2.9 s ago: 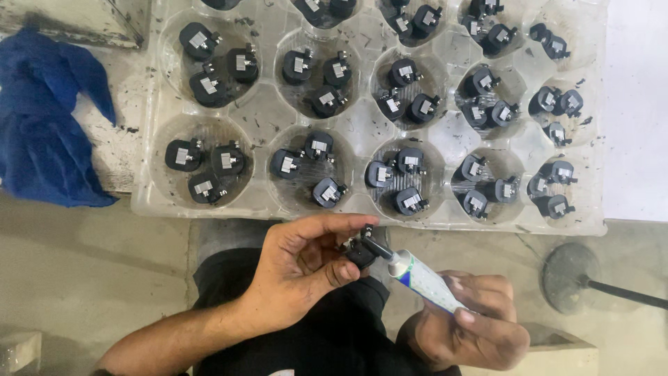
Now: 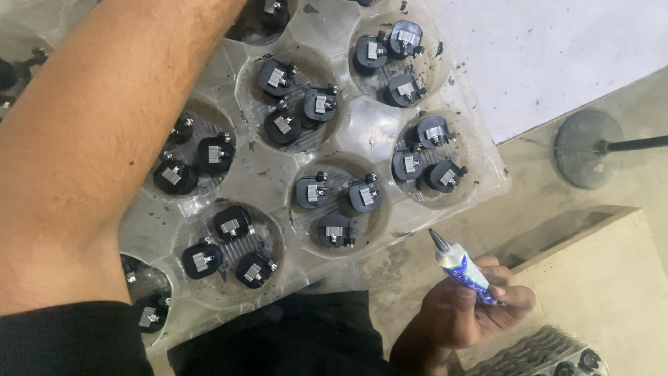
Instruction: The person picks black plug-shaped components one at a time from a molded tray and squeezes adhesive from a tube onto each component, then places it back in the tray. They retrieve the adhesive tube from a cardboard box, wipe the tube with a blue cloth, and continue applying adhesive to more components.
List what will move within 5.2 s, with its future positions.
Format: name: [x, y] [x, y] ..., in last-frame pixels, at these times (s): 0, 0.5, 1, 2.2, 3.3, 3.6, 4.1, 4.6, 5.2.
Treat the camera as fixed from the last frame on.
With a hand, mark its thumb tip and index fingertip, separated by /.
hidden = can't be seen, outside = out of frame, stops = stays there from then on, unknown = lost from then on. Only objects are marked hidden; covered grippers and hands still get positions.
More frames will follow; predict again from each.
white and blue adhesive tube: [462, 269] [479, 278] [452, 292] [316, 324] [327, 332] [319, 333] [325, 339] [323, 330] [316, 333]
black plug-shaped component: hidden hidden hidden [173, 343] [190, 339] [182, 345] [216, 356] [213, 349] [206, 355]
right hand: [471, 285]/[492, 288] [485, 296]/[507, 298] [449, 319]/[481, 311] [331, 314]/[358, 342] [339, 326]/[364, 350] [340, 331]/[363, 351] [343, 329]/[374, 353] [340, 323]/[369, 346] [334, 328]/[365, 350]

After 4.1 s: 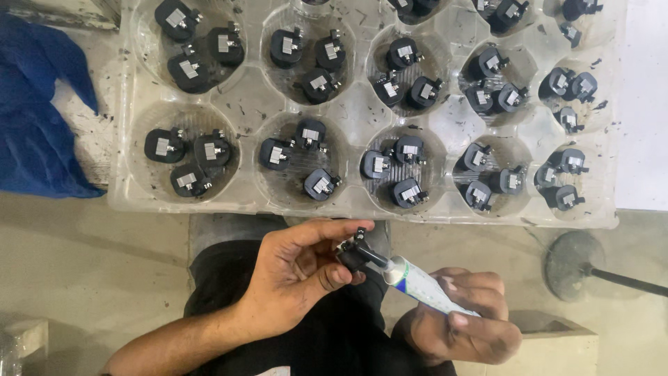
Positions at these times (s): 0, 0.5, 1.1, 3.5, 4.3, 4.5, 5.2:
white and blue adhesive tube: [420, 286] [419, 279] [412, 279] [493, 282] [428, 289] [405, 291] [397, 276]
black plug-shaped component: hidden hidden hidden hidden [300, 241] [322, 239] [323, 227]
left hand: [352, 273]/[363, 225] [337, 264]/[352, 222] [328, 263]/[348, 229] unknown
right hand: [441, 284]/[470, 309] [437, 279]/[465, 303] [430, 281]/[461, 305] [498, 297]/[514, 308] [432, 298]/[467, 308] [421, 312]/[449, 315] [414, 279]/[435, 300]

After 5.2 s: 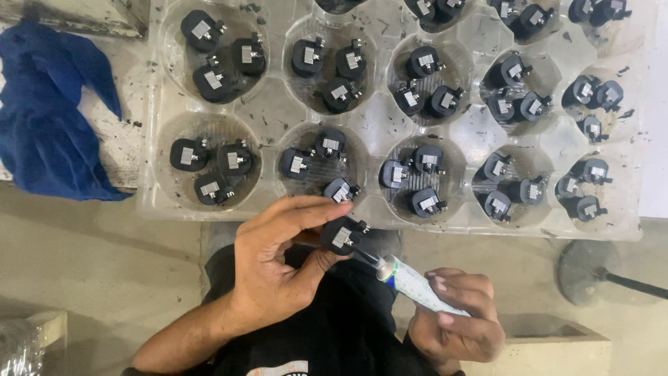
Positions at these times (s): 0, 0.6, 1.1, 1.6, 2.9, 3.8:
white and blue adhesive tube: [412, 284] [417, 291] [418, 292] [422, 303] [433, 288] [424, 283]
black plug-shaped component: [341, 236] [343, 241] [344, 242] [349, 257] [362, 263] [355, 258]
left hand: [344, 249]/[345, 206] [342, 256]/[349, 212] [347, 259]/[348, 213] [356, 282]/[359, 228] [358, 287]/[366, 238] [343, 275]/[357, 239]
right hand: [430, 287]/[452, 310] [435, 293]/[448, 315] [431, 294]/[451, 316] [439, 309]/[470, 326] [453, 296]/[482, 312] [442, 285]/[469, 310]

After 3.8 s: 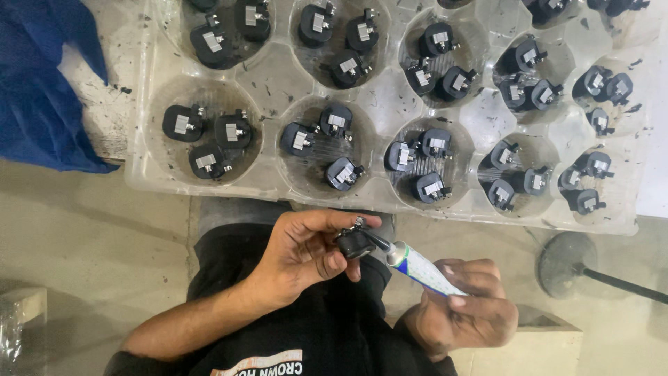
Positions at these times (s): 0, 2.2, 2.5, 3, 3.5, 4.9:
white and blue adhesive tube: [421, 269] [491, 261] [365, 241] [133, 214] [29, 94] hidden
left hand: [341, 258]/[356, 223] [552, 99]/[588, 75] [357, 237]/[340, 153] [138, 222]/[134, 191] [27, 95]/[9, 79] unknown
right hand: [439, 272]/[465, 298] [477, 275]/[506, 254] [373, 269]/[405, 247] [259, 290]/[293, 260] [419, 261]/[457, 261] outside

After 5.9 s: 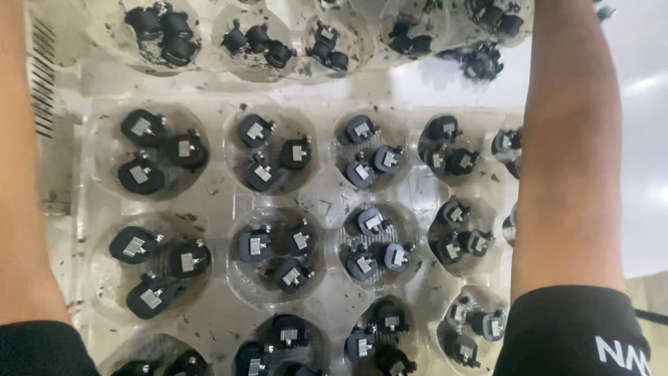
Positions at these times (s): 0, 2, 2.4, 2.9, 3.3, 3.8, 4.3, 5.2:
white and blue adhesive tube: hidden outside outside outside [3, 308] outside [11, 360] [32, 357]
stained molded plastic tray of components: [318, 33] [369, 186] [310, 221] stops
left hand: [248, 25]/outside outside outside outside outside outside outside outside
right hand: [560, 63]/[580, 37] [478, 317]/[495, 304] outside outside outside outside outside [5, 372]/outside

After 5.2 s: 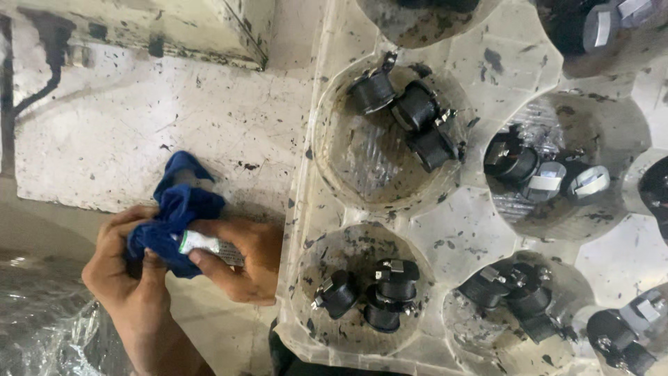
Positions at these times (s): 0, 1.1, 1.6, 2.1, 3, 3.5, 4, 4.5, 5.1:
white and blue adhesive tube: [209, 247] [210, 260] [207, 281] [209, 272] [228, 278] [252, 304] [256, 312] [257, 321] [269, 316]
blue cloth: [172, 221] [181, 226] [193, 251] [164, 258] [171, 289] [212, 300] [220, 309] [229, 313] [242, 321]
left hand: [160, 239]/[154, 226] [149, 255]/[154, 252] [142, 282]/[155, 273] [114, 278]/[135, 272] [140, 317]/[150, 307] [203, 330]/[203, 324] [203, 344]/[204, 330] [197, 344]/[206, 329] [210, 350]/[219, 330]
right hand: [195, 258]/[189, 229] [200, 287]/[205, 250] [204, 293]/[207, 302] [227, 296]/[230, 273] [272, 280]/[266, 270] [270, 310]/[274, 287] [275, 306]/[275, 288] [289, 327]/[281, 319] [302, 341]/[291, 342]

